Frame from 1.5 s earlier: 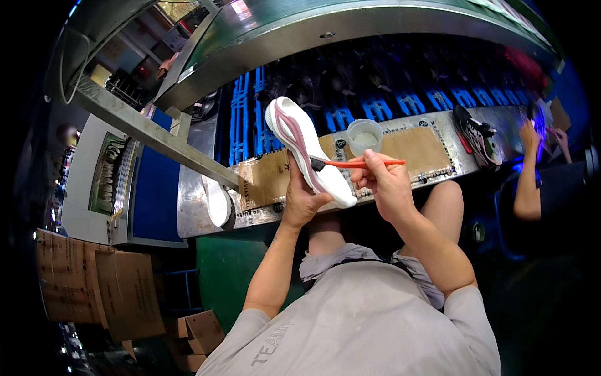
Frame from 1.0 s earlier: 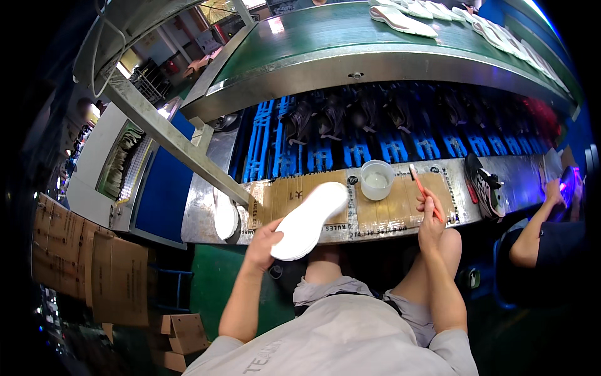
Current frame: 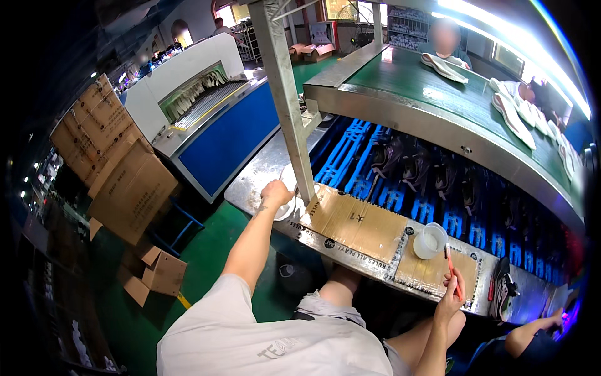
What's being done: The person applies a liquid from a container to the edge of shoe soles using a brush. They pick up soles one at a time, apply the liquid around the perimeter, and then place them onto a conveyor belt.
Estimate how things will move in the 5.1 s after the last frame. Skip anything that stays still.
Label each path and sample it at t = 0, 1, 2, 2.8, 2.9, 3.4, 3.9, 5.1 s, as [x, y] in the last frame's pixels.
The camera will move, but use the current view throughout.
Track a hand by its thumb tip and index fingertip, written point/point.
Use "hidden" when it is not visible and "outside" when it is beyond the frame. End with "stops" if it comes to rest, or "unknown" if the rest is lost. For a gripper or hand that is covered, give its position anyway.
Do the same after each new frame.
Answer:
orange-handled brush: [453, 272] [450, 243] [426, 255] [414, 276] [416, 270] [450, 247] [453, 274] [445, 238]
white and pink shoe sole: [287, 189] [329, 260] [366, 254] [372, 206] [376, 206] [358, 225] [371, 230] hidden
left hand: [292, 195]/[280, 191] [315, 252]/[345, 253] [354, 237]/[386, 250] [374, 235]/[368, 184] [379, 248]/[376, 191] [344, 222]/[358, 214] [348, 226]/[367, 225] [426, 79]/[414, 74]
right hand: [455, 277]/[455, 269] [455, 240]/[453, 242] [431, 254]/[426, 253] [420, 271]/[406, 276] [425, 266]/[409, 270] [453, 254]/[447, 244] [451, 278]/[453, 272] [422, 258]/[448, 240]

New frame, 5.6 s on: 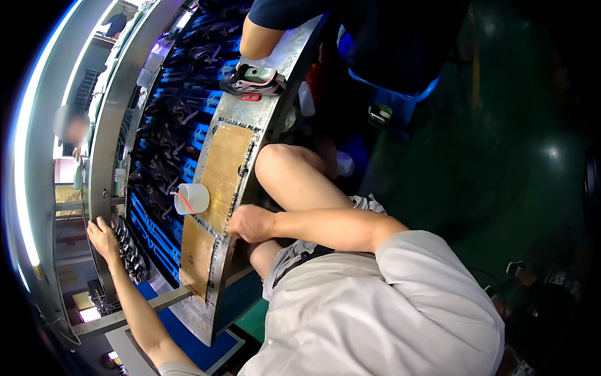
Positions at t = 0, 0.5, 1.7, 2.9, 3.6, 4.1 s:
left hand: [98, 218]/[88, 219] [252, 252]/[251, 245] [292, 251]/[292, 248] [287, 245]/[286, 237] [299, 250]/[298, 250] [303, 250]/[301, 249]
right hand: [237, 235]/[239, 236] [285, 242]/[279, 241] [295, 242]/[291, 239] [277, 242]/[276, 237] [311, 237]/[308, 236] [316, 237]/[316, 235]

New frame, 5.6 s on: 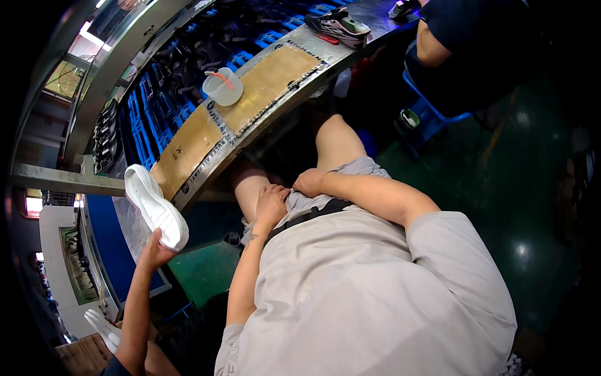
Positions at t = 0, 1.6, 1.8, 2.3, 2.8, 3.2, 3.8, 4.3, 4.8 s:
orange-handled brush: [222, 78] [222, 78] [222, 78] [219, 74] [214, 62] [222, 61] [224, 59] [222, 58] [206, 81]
white and pink shoe sole: hidden [147, 152] [147, 152] [164, 148] [164, 148] [171, 145] [181, 137] [167, 121] [172, 114]
left hand: [286, 198]/[290, 191] [244, 179]/[241, 170] [167, 166]/[155, 164] [179, 160]/[168, 170] [181, 155]/[171, 167] [183, 155]/[174, 163] [176, 159]/[199, 133] [173, 145]/[190, 122] [190, 138]/[202, 115]
right hand: [303, 192]/[301, 192] [293, 121]/[288, 112] [264, 91]/[239, 71] [241, 96]/[227, 88] [225, 60]/[227, 57] [220, 58]/[224, 61] [220, 58]/[228, 64] [223, 60]/[223, 61] [213, 81]/[210, 84]

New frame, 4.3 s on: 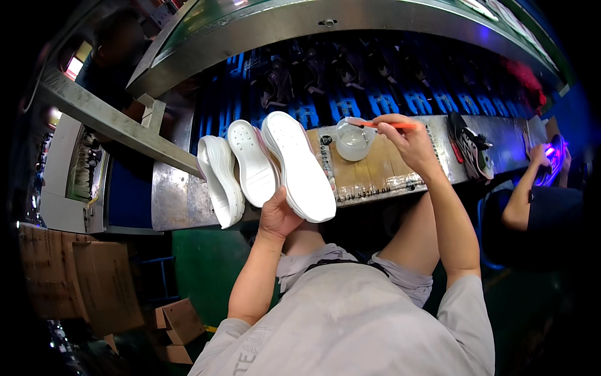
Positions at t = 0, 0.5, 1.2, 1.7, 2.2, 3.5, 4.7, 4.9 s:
orange-handled brush: [380, 125] [359, 144] [369, 169] [365, 179] [362, 229] [416, 156] [382, 125] [382, 127]
white and pink shoe sole: [298, 166] [305, 158] [279, 164] [280, 181] [298, 170] outside hidden hidden
white and pink shoe sole: [252, 163] [252, 163] [252, 163] [252, 163] [252, 163] [252, 163] [278, 200] [292, 207]
left hand: [284, 188]/[304, 159] [306, 192]/[320, 159] [319, 186]/[295, 134] [330, 183]/[299, 128] [327, 161]/[316, 130] outside [263, 195]/[289, 172] [270, 200]/[302, 179]
right hand: [379, 126]/[375, 123] [361, 147]/[354, 145] [370, 169]/[363, 170] [366, 177]/[357, 176] [352, 220]/[342, 220] [412, 160]/[407, 154] [382, 120]/[381, 121] [383, 125]/[380, 125]

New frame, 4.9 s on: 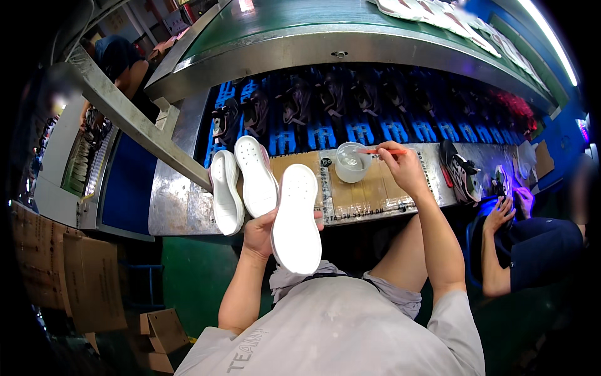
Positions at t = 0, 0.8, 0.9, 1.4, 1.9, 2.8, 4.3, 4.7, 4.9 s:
orange-handled brush: [381, 151] [349, 180] [346, 193] [353, 212] [368, 177] [383, 170] [349, 194] [347, 208] [346, 223]
white and pink shoe sole: [296, 219] [303, 200] [295, 187] [273, 162] [315, 159] hidden hidden hidden hidden
white and pink shoe sole: [256, 176] [256, 176] [256, 176] [256, 176] [256, 176] [256, 178] [255, 169] [289, 211] [286, 196]
left hand: [273, 212]/[303, 196] [279, 193]/[302, 175] [274, 188]/[292, 161] [275, 189]/[264, 141] [312, 189]/[292, 143] [258, 186]/[242, 185] [280, 205]/[276, 163] [315, 201]/[296, 155] [310, 192]/[295, 154]
right hand: [381, 151]/[378, 151] [354, 177]/[348, 177] [350, 194]/[343, 192] [350, 208]/[344, 216] [383, 171]/[362, 177] [387, 169]/[381, 166] [351, 199]/[347, 193] [350, 204]/[339, 207] [349, 223]/[339, 221]

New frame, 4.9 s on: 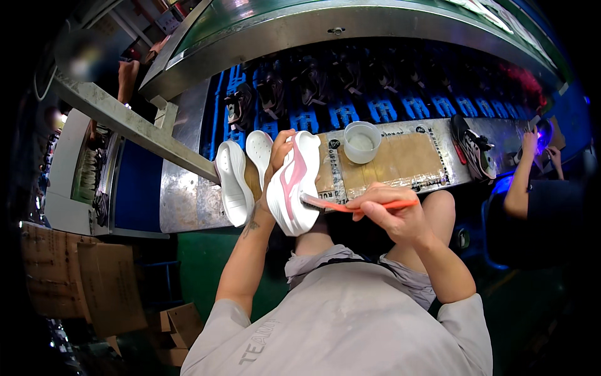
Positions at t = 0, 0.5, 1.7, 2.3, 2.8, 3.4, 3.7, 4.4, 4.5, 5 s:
orange-handled brush: [359, 207] [374, 176] [415, 173] [379, 130] [386, 127] [359, 152] [364, 145] [367, 193] [368, 193] [366, 161]
white and pink shoe sole: [294, 182] [307, 177] outside outside outside hidden hidden hidden hidden hidden
white and pink shoe sole: [235, 183] [235, 183] [235, 183] [234, 177] [239, 175] [310, 217] [307, 215] [273, 147] [274, 145] [302, 141]
left hand: [320, 176]/[300, 138] [312, 165]/[298, 139] [247, 102]/[242, 105] [243, 185]/[221, 180] [235, 166]/[240, 156] [289, 201]/[326, 192] [288, 197]/[330, 199] [265, 165]/[259, 125] [277, 167]/[258, 125] [308, 178]/[284, 127]
right hand: [362, 207]/[352, 205] [374, 162]/[349, 179] [422, 173]/[411, 169] [379, 127]/[381, 130] [388, 123]/[385, 125] [360, 152]/[355, 156] [365, 143]/[360, 146] [364, 194]/[359, 197] [364, 189]/[359, 197] [381, 147]/[359, 159]

